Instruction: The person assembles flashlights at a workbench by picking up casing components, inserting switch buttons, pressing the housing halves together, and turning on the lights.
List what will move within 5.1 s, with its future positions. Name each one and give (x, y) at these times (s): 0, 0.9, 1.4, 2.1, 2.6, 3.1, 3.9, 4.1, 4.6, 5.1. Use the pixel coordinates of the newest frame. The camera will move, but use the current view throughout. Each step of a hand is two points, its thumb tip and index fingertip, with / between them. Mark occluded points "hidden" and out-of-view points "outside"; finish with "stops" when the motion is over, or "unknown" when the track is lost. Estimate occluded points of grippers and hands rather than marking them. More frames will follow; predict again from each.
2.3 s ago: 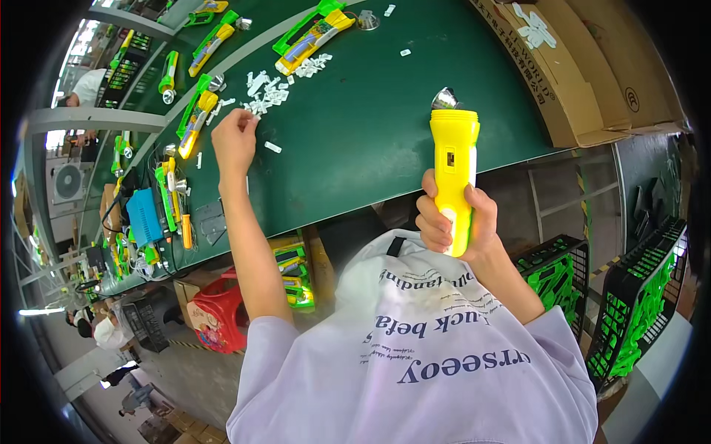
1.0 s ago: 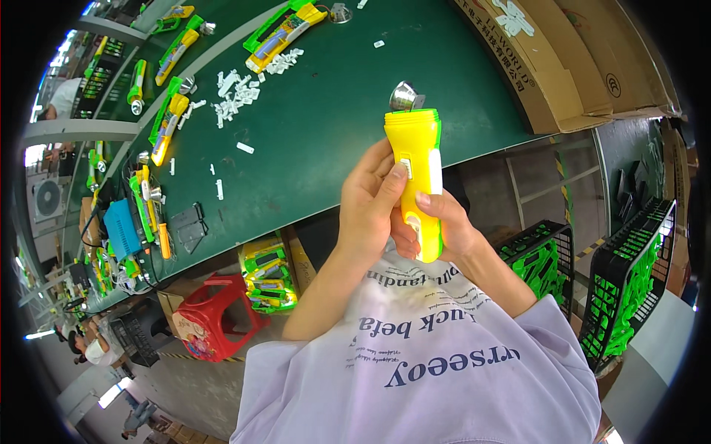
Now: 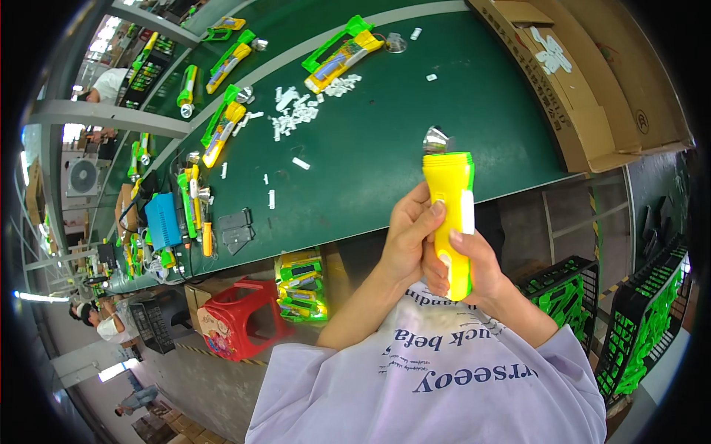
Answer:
yellow and green flashlight: (451, 222) (442, 222) (410, 206) (276, 15) (261, 27) stops
small white switch button: (440, 204) (424, 207) hidden hidden hidden hidden hidden hidden hidden hidden
open yellow and green flashlight casing: (230, 61) (230, 61) (230, 61) (230, 61) (230, 61) (213, 69) (218, 116) (231, 148) (237, 157) (237, 157)
open yellow and green flashlight casing: (223, 29) (223, 29) (223, 29) (223, 29) (223, 29) (223, 29) (223, 29) (223, 29) (223, 29) (208, 47)
left hand: (435, 197)/(455, 187) (418, 199)/(441, 190) (399, 237)/(387, 192) (286, 17)/(281, 40) (216, 71)/(216, 68) (221, 83)/(214, 81) (223, 154)/(209, 142) (244, 176)/(228, 167) (186, 51)/(182, 59) (195, 61)/(193, 66)
right hand: (453, 227)/(429, 238) (431, 233)/(422, 246) (456, 197)/(445, 185) (464, 186)/(466, 164) (471, 199)/(477, 184) (473, 198)/(478, 182) (474, 192)/(476, 177) (472, 192)/(474, 176) (484, 212)/(486, 194) (478, 221)/(480, 207)

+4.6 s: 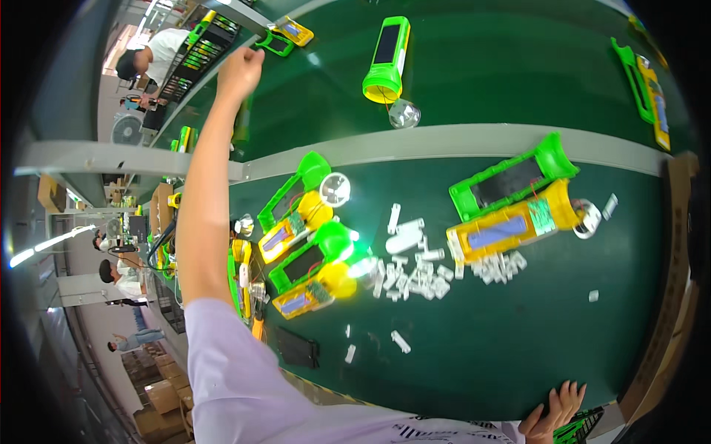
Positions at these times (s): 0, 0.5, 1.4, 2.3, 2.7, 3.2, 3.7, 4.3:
open yellow and green flashlight casing: (286, 36) (294, 49) (366, 56) (635, 266) stops
yellow and green flashlight: outside outside outside outside outside (597, 193) outside outside
left hand: (261, 52)/(255, 60) (277, 57)/(272, 61) (384, 61)/(363, 50) (469, 31)/(466, 5) outside (506, 129)/(570, 127) (500, 435)/(517, 439) (500, 428)/(502, 398)
right hand: (543, 407)/(556, 391) (534, 414)/(544, 404) (536, 397)/(541, 390) (533, 398)/(538, 391) (530, 410)/(536, 402) (543, 393)/(549, 383) (536, 411)/(505, 403) (537, 406)/(510, 395)

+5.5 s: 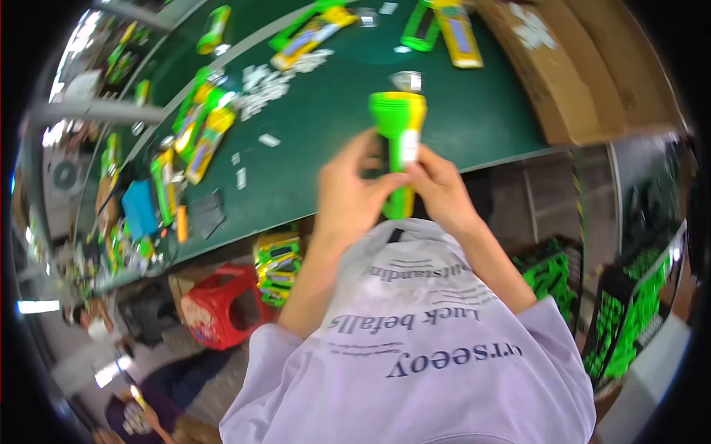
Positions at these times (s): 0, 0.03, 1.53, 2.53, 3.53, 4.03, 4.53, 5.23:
yellow and green flashlight: (399, 153) (399, 154) (445, 153) (443, 163) (440, 175) (440, 184) (435, 189) (428, 197)
white oval plastic cover: hidden hidden hidden hidden (334, 146) (377, 150) (410, 178) (421, 175)
left hand: (409, 175)/(388, 134) (408, 173)/(388, 135) (245, 91)/(244, 85) (253, 68)/(252, 59) (320, 143)/(333, 136) (368, 164)/(374, 144) (408, 179)/(401, 154) (415, 175)/(409, 150)
right hand: (403, 162)/(390, 155) (409, 162)/(394, 154) (430, 172)/(432, 150) (424, 179)/(430, 164) (424, 197)/(421, 171) (419, 204)/(422, 180) (416, 212)/(412, 184) (409, 220)/(406, 191)

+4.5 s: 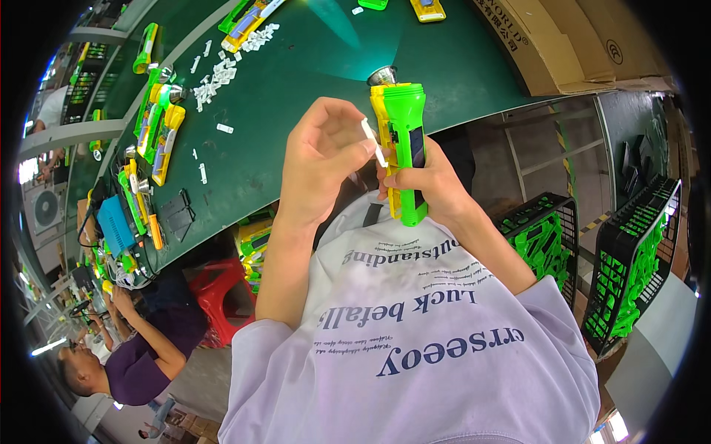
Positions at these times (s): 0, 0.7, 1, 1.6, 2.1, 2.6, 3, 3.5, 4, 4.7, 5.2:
yellow and green flashlight: (404, 152) (399, 162) (399, 151) (398, 154) (398, 155) (398, 156) (397, 156) (391, 159) (383, 159) (390, 173) (390, 174)
white oval plastic cover: (374, 143) (386, 139) (370, 153) (380, 143) (380, 145) (377, 143) (378, 142) (373, 149) (381, 155) (393, 163) (388, 165)
left hand: (372, 145)/(360, 118) (379, 140)/(368, 112) (367, 154)/(355, 133) (377, 149)/(375, 136) (381, 158)/(371, 140) (379, 154)/(370, 137) (382, 153)/(372, 138) (383, 141)/(375, 135) (376, 130)/(372, 125) (399, 112)/(387, 114) (381, 97)/(392, 111)
right hand: (388, 181)/(381, 151) (381, 191)/(374, 159) (384, 177)/(380, 145) (380, 180)/(375, 148) (380, 179)/(379, 150) (381, 183)/(377, 149) (379, 180)/(377, 153) (375, 186)/(374, 163) (372, 195)/(390, 171) (381, 184)/(371, 187) (368, 193)/(381, 198)

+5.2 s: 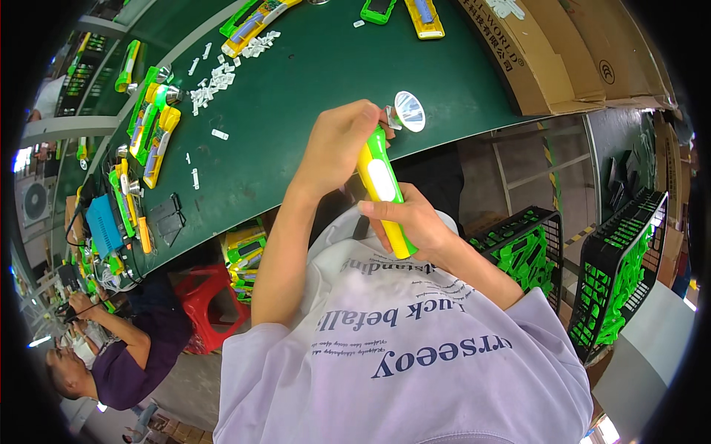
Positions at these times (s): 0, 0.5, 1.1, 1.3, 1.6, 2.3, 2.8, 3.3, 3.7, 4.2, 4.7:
yellow and green flashlight: (383, 189) (377, 205) (454, 163) (455, 167) (454, 171) (444, 167) (426, 178) (433, 175) (425, 184) (420, 189) (408, 197)
small white switch button: hidden hidden hidden hidden hidden hidden (208, 97) (286, 126) (409, 186) (413, 180) (393, 181)
left hand: (378, 113)/(387, 127) (374, 106)/(385, 148) (281, 110)/(285, 107) (233, 122)/(228, 118) (162, 159)/(158, 154) (200, 179)/(195, 173) (215, 96)/(207, 92) (230, 106)/(227, 102) (405, 191)/(401, 179) (410, 188)/(407, 177) (407, 183)/(390, 121)
right hand: (361, 207)/(372, 212) (355, 216)/(360, 216) (462, 167)/(440, 165) (466, 173)/(441, 168) (466, 173)/(443, 170) (465, 174)/(439, 170) (445, 184)/(419, 177) (442, 191)/(414, 187) (438, 209)/(405, 204) (428, 220)/(400, 211) (398, 229)/(385, 216)

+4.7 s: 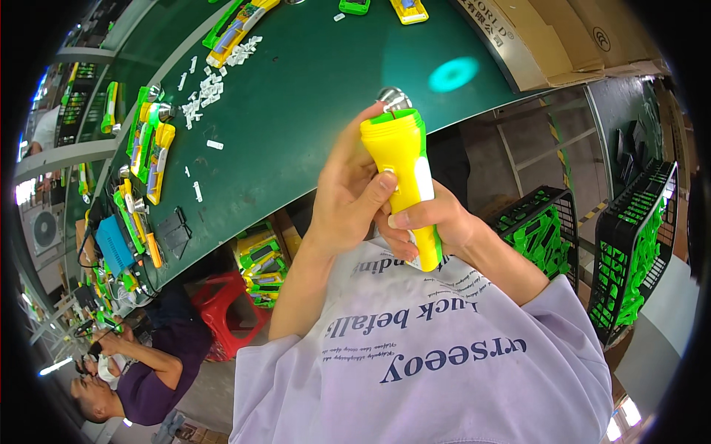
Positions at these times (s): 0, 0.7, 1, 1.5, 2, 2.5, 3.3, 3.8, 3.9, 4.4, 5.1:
yellow and green flashlight: (405, 189) (394, 198) (392, 203) (390, 206) (386, 191) (342, 119) (185, 60) (140, 52) stops
small white switch button: (389, 174) (379, 175) (379, 179) (377, 192) hidden hidden hidden hidden hidden hidden hidden
open yellow and green flashlight casing: hidden outside outside outside outside outside outside outside outside outside (355, 139)
left hand: (402, 175)/(380, 112) (386, 170)/(356, 119) (387, 181)/(355, 123) (382, 189)/(350, 132) (331, 194)/(279, 133) (301, 156)/(276, 123) (167, 21)/(149, 29) (191, 4)/(183, 12) outside/(202, 9) (218, 3)/(201, 13) (306, 146)/(310, 133)
right hand: (397, 223)/(384, 211) (386, 215)/(378, 212) (388, 224)/(380, 221) (385, 233)/(379, 232) (379, 224)/(385, 207) (376, 120)/(353, 69) (410, 139)/(406, 114) (409, 139)/(406, 113) (410, 138)/(407, 112) (397, 123)/(394, 104) (385, 139)/(362, 134)

